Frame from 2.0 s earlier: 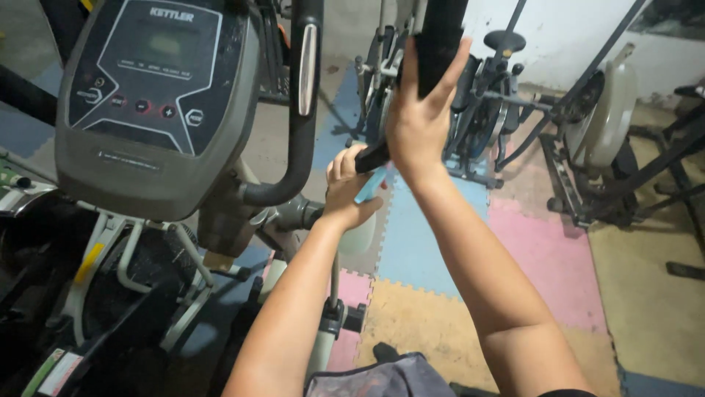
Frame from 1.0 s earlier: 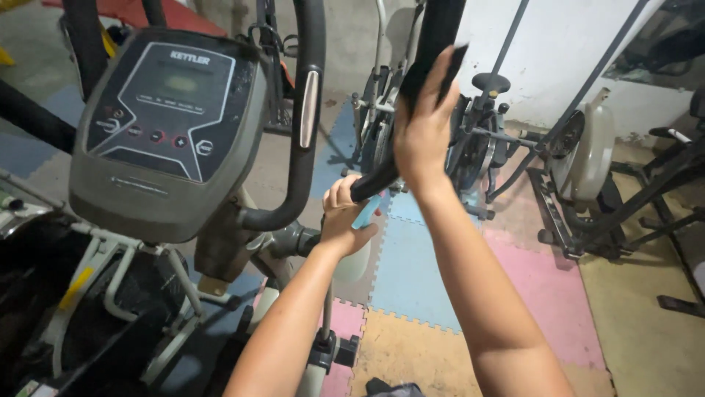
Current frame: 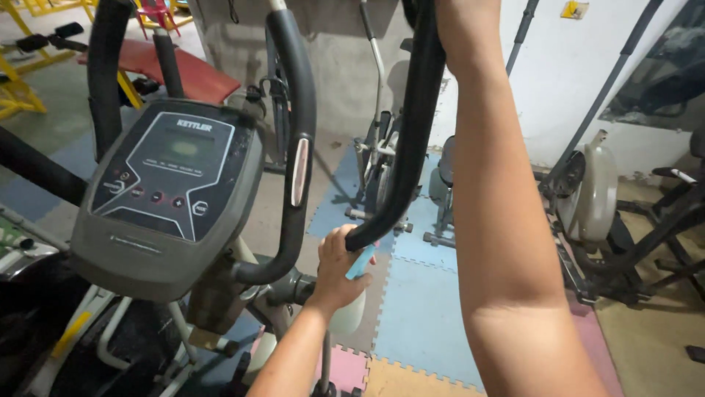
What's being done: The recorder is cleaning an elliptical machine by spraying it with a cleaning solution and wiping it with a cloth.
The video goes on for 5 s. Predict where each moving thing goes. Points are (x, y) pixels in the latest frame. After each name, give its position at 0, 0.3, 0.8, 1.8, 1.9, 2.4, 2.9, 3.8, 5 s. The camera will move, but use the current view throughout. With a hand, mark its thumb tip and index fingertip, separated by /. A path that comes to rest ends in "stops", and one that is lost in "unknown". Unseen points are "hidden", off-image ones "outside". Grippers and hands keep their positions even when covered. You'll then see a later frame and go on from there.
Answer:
white spray bottle with blue and pink trigger head: (357, 270) (359, 271) (359, 272) (285, 310) (283, 310) (301, 300) (297, 304) (294, 304) (238, 366)
dark cleaning cloth: (424, 13) (419, 87) (402, 205) (347, 190) (323, 177) (316, 102) (319, 93) (294, 224) (303, 238)
left hand: (367, 278)/(370, 261) (369, 280)/(371, 263) (372, 279)/(373, 252) (297, 309)/(297, 283) (292, 307)/(289, 282) (308, 308)/(304, 278) (306, 305)/(303, 278) (304, 310)/(298, 281) (247, 364)/(243, 340)
right hand: outside (429, 78)/(404, 80) (378, 198)/(402, 192) (316, 208)/(349, 157) (286, 195)/(343, 143) (308, 133)/(305, 82) (300, 74)/(306, 80) (271, 228)/(275, 216) (275, 268)/(277, 264)

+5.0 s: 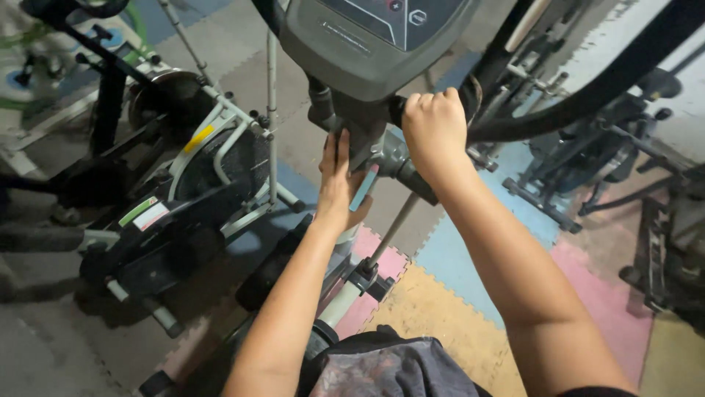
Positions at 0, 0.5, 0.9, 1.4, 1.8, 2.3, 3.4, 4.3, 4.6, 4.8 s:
white spray bottle with blue and pink trigger head: (360, 194) (368, 189) (370, 188) (366, 188) (350, 201) (310, 173) (304, 118) (304, 112) (303, 116) (303, 120)
dark cleaning cloth: (460, 101) (442, 97) (442, 104) (480, 74) (390, 174) (393, 164) outside outside outside outside
left hand: (367, 196)/(370, 175) (369, 191)/(366, 176) (372, 191)/(370, 176) (369, 190)/(372, 171) (363, 193)/(368, 168) (330, 158)/(336, 145) (316, 110)/(316, 94) (311, 113)/(312, 95) (312, 115)/(312, 98) (313, 114)/(313, 84)
right hand: (420, 122)/(423, 119) (403, 111)/(404, 108) (412, 136)/(412, 99) (463, 88)/(454, 76) (401, 206)/(385, 154) (404, 168)/(412, 136) outside outside outside (298, 21)/outside

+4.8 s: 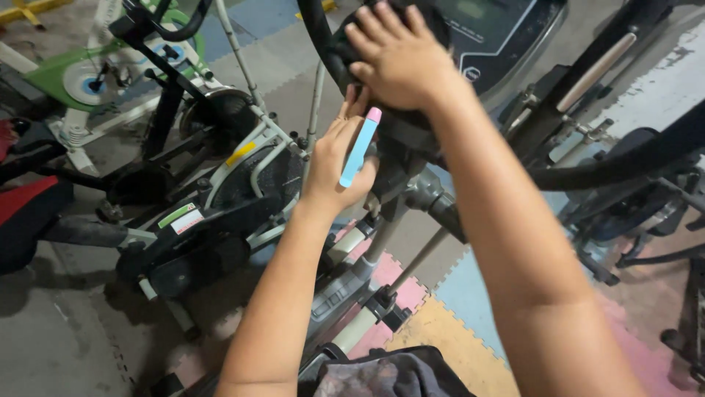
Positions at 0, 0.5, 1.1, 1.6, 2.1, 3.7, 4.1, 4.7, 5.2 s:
white spray bottle with blue and pink trigger head: (357, 157) (339, 176) (399, 186) (403, 185) (397, 190) (396, 190) (400, 189) (347, 232) (323, 247)
dark cleaning cloth: (391, 39) (399, 88) (497, 68) (483, 86) (501, 81) (426, 48) (423, 9) (401, 87) (408, 158)
left hand: (367, 152)/(370, 125) (356, 166)/(361, 136) (403, 184)/(400, 179) (415, 175)/(421, 152) (404, 181)/(400, 178) (399, 191)/(398, 180) (401, 187)/(400, 179) (359, 222)/(365, 201) (333, 240)/(341, 221)
right hand: (360, 65)/(356, 20) (361, 131)/(355, 108) (504, 58)/(497, 35) (456, 78)/(469, 51) (492, 65)/(497, 50) (392, 88)/(376, 40) (393, 23)/(408, 13) (357, 132)/(345, 114) (394, 174)/(378, 146)

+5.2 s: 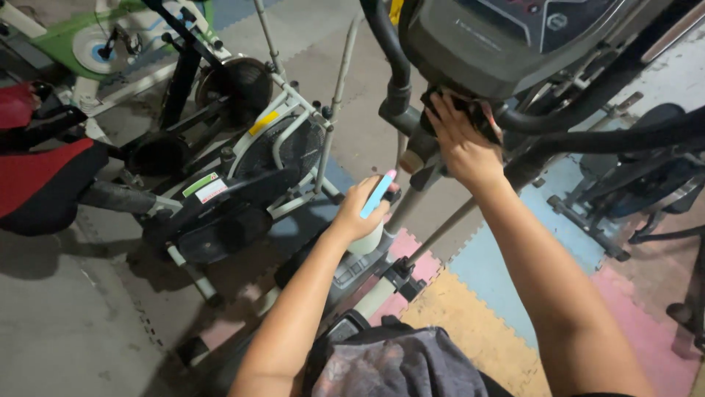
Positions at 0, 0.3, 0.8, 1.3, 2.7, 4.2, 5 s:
white spray bottle with blue and pink trigger head: (371, 207) (390, 195) (441, 171) (441, 173) (443, 172) (443, 171) (387, 228)
dark cleaning cloth: (463, 116) (483, 122) (549, 117) (550, 108) (450, 161) (540, 183) (422, 204)
left hand: (382, 200)/(390, 181) (401, 192)/(412, 174) (446, 169)/(456, 142) (446, 168)/(458, 145) (451, 166)/(459, 146) (449, 169)/(460, 149) (399, 225)/(409, 214)
right hand: (445, 134)/(432, 104) (460, 164)/(449, 134) (494, 110)/(509, 102) (477, 129)/(508, 122) (455, 149)/(459, 133) (532, 197)/(539, 172) (436, 200)/(423, 194)

